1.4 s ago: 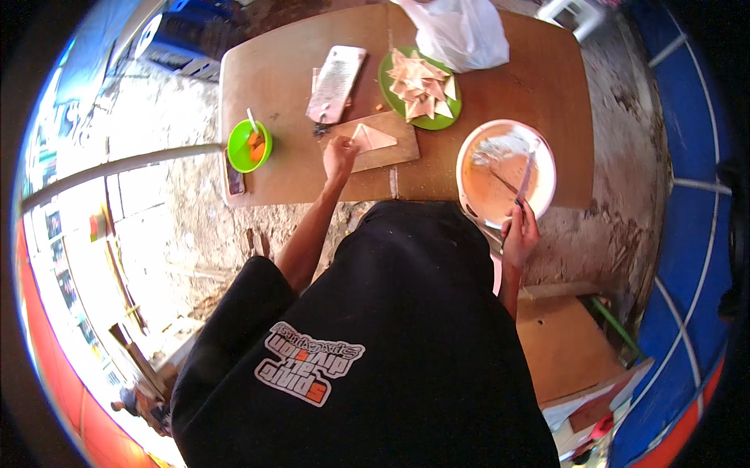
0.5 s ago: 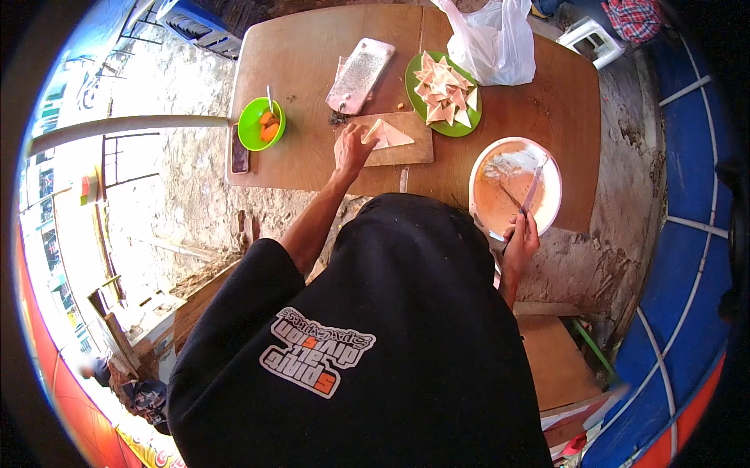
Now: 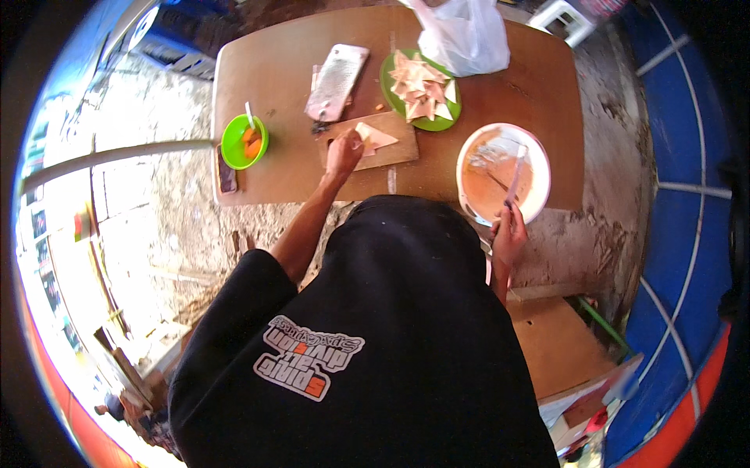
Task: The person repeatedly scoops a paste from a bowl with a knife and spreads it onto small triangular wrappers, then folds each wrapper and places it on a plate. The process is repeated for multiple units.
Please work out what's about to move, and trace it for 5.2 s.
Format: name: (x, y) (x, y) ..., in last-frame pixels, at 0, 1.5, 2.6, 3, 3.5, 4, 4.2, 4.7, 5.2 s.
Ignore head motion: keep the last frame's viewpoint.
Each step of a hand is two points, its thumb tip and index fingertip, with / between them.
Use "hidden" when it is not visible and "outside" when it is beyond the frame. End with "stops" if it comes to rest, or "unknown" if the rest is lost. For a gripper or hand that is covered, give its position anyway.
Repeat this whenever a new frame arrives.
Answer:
black-handled knife: (513, 187) (525, 179) (514, 166) (508, 167) (504, 164) (496, 164) (491, 166) (487, 182) (495, 178)
triangular dough wrapper: (370, 138) (491, 123) (489, 99) (485, 98) (484, 98) (483, 97) (481, 100) (489, 115) (493, 108)
left hand: (361, 144)/(358, 140) (477, 119)/(499, 122) (474, 104)/(489, 88) (475, 106)/(487, 88) (462, 82)/(494, 84) (459, 77)/(494, 82) (459, 78)/(494, 84) (471, 83)/(501, 93) (491, 100)/(495, 85)
right hand: (505, 210)/(506, 200) (532, 214)/(536, 195) (521, 193)/(521, 168) (512, 196)/(513, 169) (510, 196)/(512, 169) (502, 198)/(505, 172) (497, 199)/(495, 177) (506, 199)/(489, 179) (513, 197)/(497, 176)

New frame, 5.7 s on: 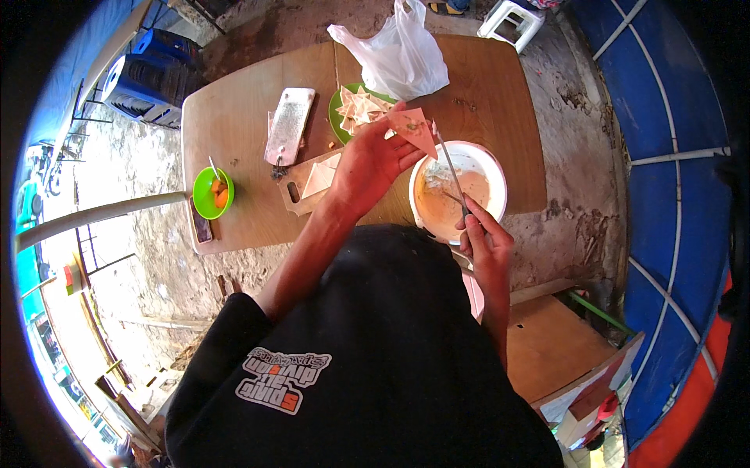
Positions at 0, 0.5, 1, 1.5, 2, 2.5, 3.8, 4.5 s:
black-handled knife: (457, 187) (457, 189) (460, 187) (469, 205) (443, 228) (436, 227) (456, 181) (456, 179)
triangular dough wrapper: (414, 128) (407, 120) (391, 108) (383, 127) (378, 144) (384, 145) (389, 160) (392, 164)
left hand: (386, 118)/(408, 104) (378, 112)/(398, 95) (361, 101)/(378, 81) (354, 119)/(378, 106) (346, 132)/(373, 127) (354, 132)/(380, 128) (361, 133)/(389, 143) (363, 134)/(392, 144)
right hand: (470, 219)/(464, 198) (469, 220)/(468, 198) (473, 226)/(473, 203) (476, 216)/(476, 206) (449, 230)/(451, 234) (441, 233)/(441, 231) (476, 199)/(469, 182) (483, 206)/(477, 183)

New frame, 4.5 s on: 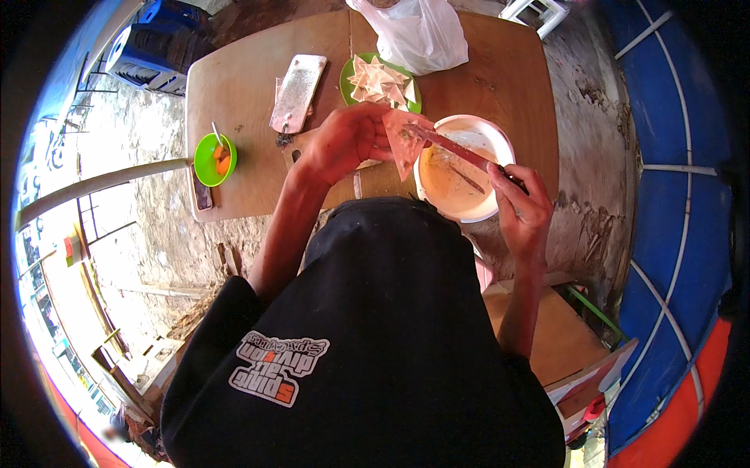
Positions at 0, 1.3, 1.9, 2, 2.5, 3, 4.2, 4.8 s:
black-handled knife: (471, 158) (476, 158) (482, 149) (483, 148) (473, 161) (479, 178) (463, 184) (477, 198)
triangular dough wrapper: (404, 137) (407, 135) (410, 136) (408, 135) (408, 120) (390, 106) (392, 123) (388, 122)
left hand: (376, 103)/(406, 116) (375, 105)/(402, 113) (375, 108)/(402, 116) (376, 108)/(401, 117) (376, 98)/(407, 105) (352, 93)/(382, 93) (363, 106)/(389, 110) (360, 104)/(387, 108)
right hand: (496, 189)/(492, 165) (503, 188)/(498, 167) (502, 176)/(501, 157) (504, 178)/(502, 158) (499, 189)/(495, 171) (496, 194)/(492, 185) (470, 200)/(462, 189) (484, 208)/(484, 207)

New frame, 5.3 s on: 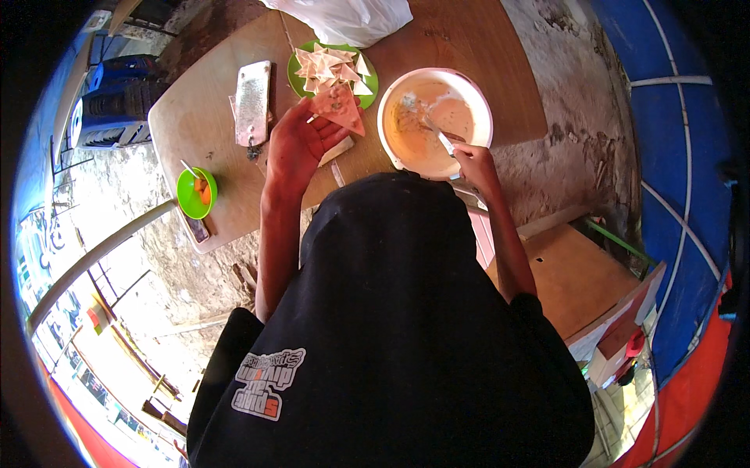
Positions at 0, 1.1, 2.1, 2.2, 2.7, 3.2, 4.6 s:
black-handled knife: (449, 146) (431, 127) (434, 109) (434, 113) (401, 119) (423, 101) (426, 111)
triangular dough wrapper: (339, 106) (361, 94) (344, 86) (339, 81) (340, 71) (346, 81) (353, 89)
left hand: (304, 101)/(333, 95) (326, 92)/(357, 85) (307, 86)/(338, 78) (301, 86)/(331, 75) (306, 82)/(334, 67) (310, 86)/(336, 71) (311, 83)/(344, 76)
right hand: (456, 150)/(454, 151) (463, 148)/(452, 130) (471, 134)/(460, 115) (465, 140)/(455, 120) (426, 149)/(418, 126) (457, 131)/(443, 106) (464, 130)/(449, 108)

